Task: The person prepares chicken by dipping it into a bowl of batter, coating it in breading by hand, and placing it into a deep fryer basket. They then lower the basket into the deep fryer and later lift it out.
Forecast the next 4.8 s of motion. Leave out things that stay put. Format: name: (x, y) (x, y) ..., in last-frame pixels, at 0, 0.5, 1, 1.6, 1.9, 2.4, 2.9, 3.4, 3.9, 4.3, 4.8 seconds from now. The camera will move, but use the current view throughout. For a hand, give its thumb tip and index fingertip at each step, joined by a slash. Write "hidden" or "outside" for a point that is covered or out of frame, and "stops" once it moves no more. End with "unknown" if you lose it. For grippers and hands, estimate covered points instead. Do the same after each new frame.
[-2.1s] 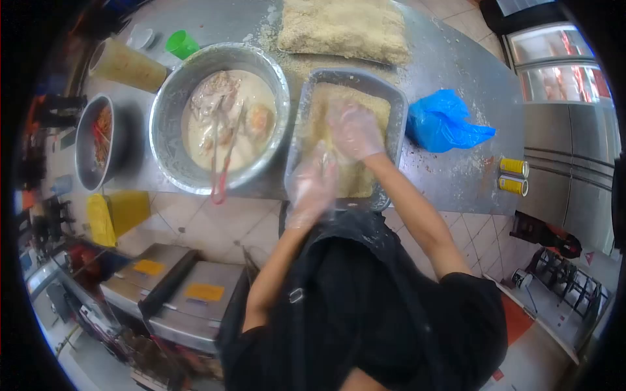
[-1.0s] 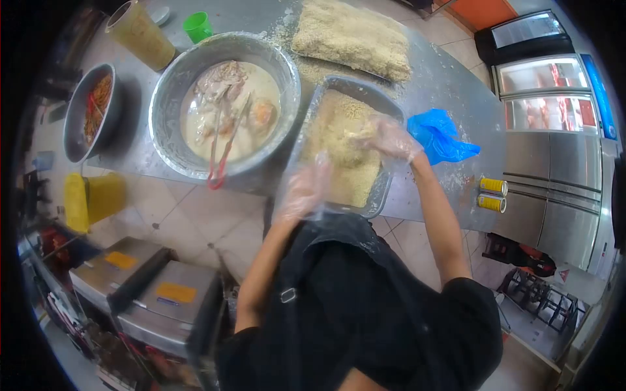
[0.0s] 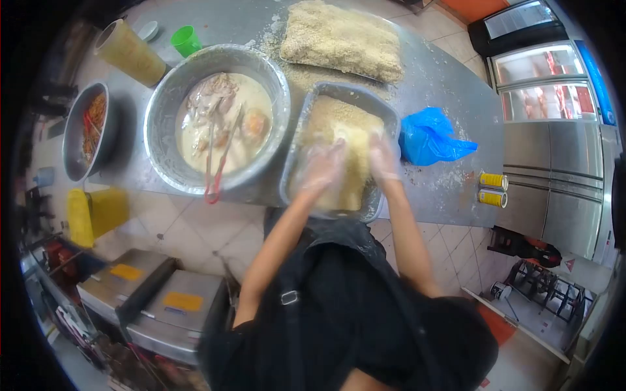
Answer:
metal tongs with red handle: (218, 152) (218, 152) (218, 152) (218, 152) (218, 152) (211, 145) (233, 153) (240, 151) (297, 166) (234, 147) (225, 153)
chicken piece: (342, 137) (341, 133) (346, 138) (330, 9) (304, 42) hidden hidden hidden hidden hidden hidden
chicken piece: hidden hidden hidden hidden hidden (234, 127) (252, 128) (266, 111) (347, 147) stops
left hand: (341, 142)/(334, 146) (308, 170)/(310, 158) (302, 157)/(315, 153) (287, 158)/(303, 156) (266, 157)/(254, 149) (210, 171)/(195, 177) (217, 170)/(214, 176) (223, 183)/(221, 188) (261, 203)/(249, 192) (249, 170)/(231, 168) (337, 160)/(324, 174)
right hand: (368, 134)/(363, 133) (320, 127)/(330, 106) (348, 139)/(348, 118) (326, 8)/(341, 4) (306, 43)/(325, 39) (322, 37)/(332, 40) (351, 58)/(356, 60) (366, 56)/(363, 57) (397, 64)/(384, 62) (363, 112)/(369, 122) (351, 176)/(349, 181)

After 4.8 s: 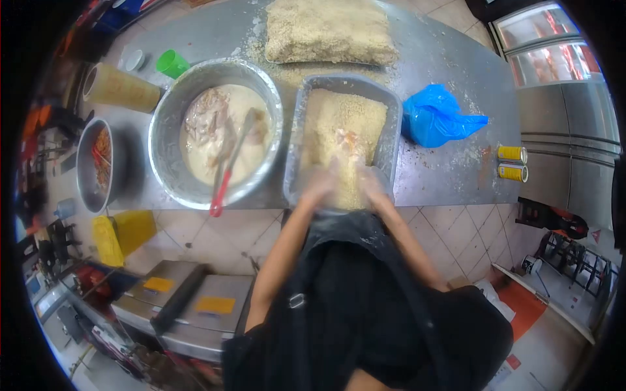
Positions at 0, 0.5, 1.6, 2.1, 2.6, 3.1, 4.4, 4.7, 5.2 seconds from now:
chicken piece: (347, 143) (343, 146) (350, 128) (345, 129) (338, 130) (352, 135) hidden (341, 119) (348, 132)
left hand: (338, 155)/(329, 171) (313, 151)/(311, 141) (342, 168)/(343, 164) (342, 147)/(333, 128) (322, 173)/(319, 159) (320, 164)/(320, 149) (346, 148)/(344, 161) (323, 170)/(319, 156) (324, 176)/(324, 169)
right hand: (357, 169)/(357, 174) (354, 149)/(337, 137) (353, 177)/(352, 166) (372, 132)/(372, 119) (313, 128)/(323, 101) (342, 141)/(351, 123) (365, 140)/(364, 145) (314, 110)/(332, 87) (352, 143)/(356, 122)

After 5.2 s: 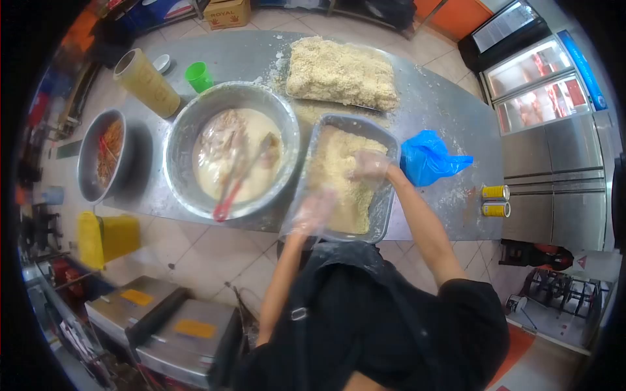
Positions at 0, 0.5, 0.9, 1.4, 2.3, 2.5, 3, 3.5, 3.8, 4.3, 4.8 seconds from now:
metal tongs with red handle: (239, 177) (239, 177) (239, 177) (239, 177) (241, 180) (245, 178) (222, 178) (212, 164) (248, 157) (227, 163) (205, 184)
chicken piece: (350, 168) (336, 109) (299, 73) (295, 80) hidden hidden hidden hidden hidden hidden hidden
chicken piece: hidden hidden hidden hidden hidden hidden hidden hidden hidden (250, 135) (227, 143)
left hand: (329, 204)/(328, 198) (331, 202)/(334, 196) (333, 205)/(333, 196) (329, 183)/(322, 164) (234, 188)/(218, 207) (245, 184)/(230, 200) (208, 197)/(216, 213) (217, 174)/(204, 187) (256, 163)/(250, 176) (213, 183)/(217, 197) (193, 229)/(193, 219)
right hand: (354, 178)/(358, 160) (340, 105)/(341, 80) (298, 65)/(309, 64) (289, 72)/(299, 63) (367, 77)/(356, 73) (362, 81)/(348, 80) (367, 85)/(352, 88) (366, 87)/(348, 89) (371, 89)/(347, 96) (363, 97)/(346, 109) (376, 98)/(358, 108)

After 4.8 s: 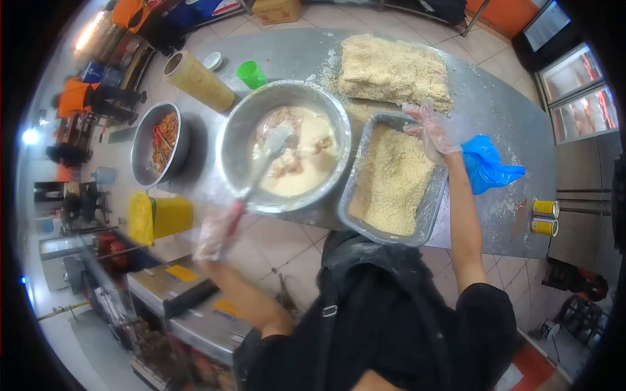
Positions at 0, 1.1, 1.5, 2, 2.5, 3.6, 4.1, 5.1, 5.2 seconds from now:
metal tongs with red handle: (256, 178) (287, 171) (289, 183) stops
chicken piece: (281, 139) (389, 185) (387, 184) (389, 173) (377, 176) (389, 168) (392, 170) (400, 173) (397, 171)
left hand: (241, 219)/(242, 210) (290, 188)/(278, 205) (391, 151)/(379, 157) (386, 164)/(377, 161) (380, 226)/(376, 222) (383, 204)/(371, 205) (398, 183)/(380, 178) (389, 202)/(380, 202) (375, 202)/(369, 206)
right hand: (426, 101)/(409, 110) (390, 134)/(391, 138) (396, 134)/(397, 145) (394, 152)/(391, 145) (357, 161)/(368, 141) (394, 182)/(402, 182) (407, 173)/(413, 163) (406, 179)/(408, 165) (405, 177)/(404, 159)

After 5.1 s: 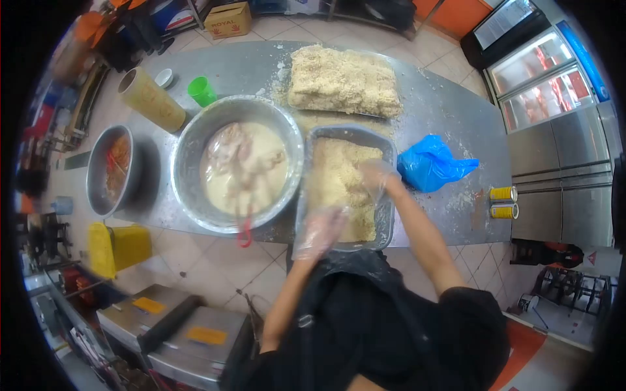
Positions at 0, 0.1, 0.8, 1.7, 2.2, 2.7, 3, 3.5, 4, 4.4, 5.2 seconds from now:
metal tongs with red handle: (244, 200) (244, 200) (249, 196) (247, 196) (233, 196) (258, 175) (244, 184) (230, 176) (233, 203) (234, 190) (223, 193)
chicken piece: (354, 180) (352, 178) (393, 53) (379, 82) hidden hidden hidden hidden hidden hidden hidden
left hand: (347, 210)/(339, 211) (334, 211)/(328, 216) (257, 221)/(236, 210) (246, 208)/(243, 209) (234, 221)/(217, 216) (252, 188)/(246, 185) (238, 195)/(230, 196) (226, 196)/(220, 194) (231, 219)/(224, 220) (226, 209)/(227, 214) (220, 202)/(214, 211)
right hand: (361, 186)/(362, 171) (360, 183)/(357, 166) (392, 50)/(391, 41) (380, 72)/(377, 63) (394, 70)/(391, 56) (395, 87)/(385, 87) (389, 94)/(378, 96) (390, 101)/(376, 103) (383, 108)/(371, 107) (392, 111)/(378, 111) (380, 117)/(368, 116)

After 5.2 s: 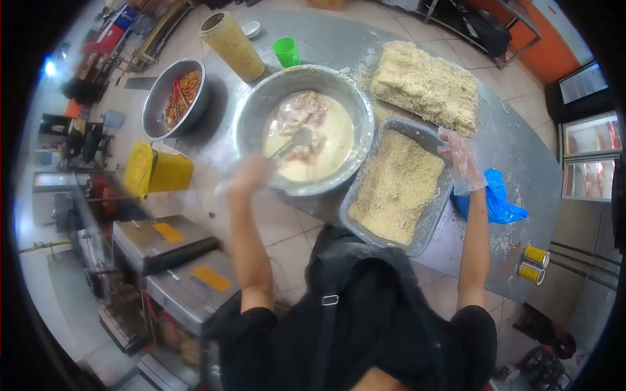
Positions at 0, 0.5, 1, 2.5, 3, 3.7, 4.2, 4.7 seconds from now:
metal tongs with red handle: (281, 153) (296, 161) (287, 161) (349, 212) (293, 163) (300, 172) stops
chicken piece: hidden (310, 154) (320, 134) (402, 182) (395, 206) (395, 206) (392, 195) (389, 186)
left hand: (276, 161)/(267, 167) (284, 174)/(278, 173) (268, 181)/(270, 188) (320, 230)/(316, 226) (288, 179)/(277, 185) (389, 147)/(385, 154) (379, 224)/(377, 210) (379, 226)/(376, 220)
right hand: (455, 135)/(443, 130) (450, 139)/(440, 134) (454, 143)/(441, 136) (462, 155)/(451, 149) (405, 157)/(402, 160) (417, 158)/(407, 163) (392, 156)/(396, 154) (376, 162)/(392, 152)

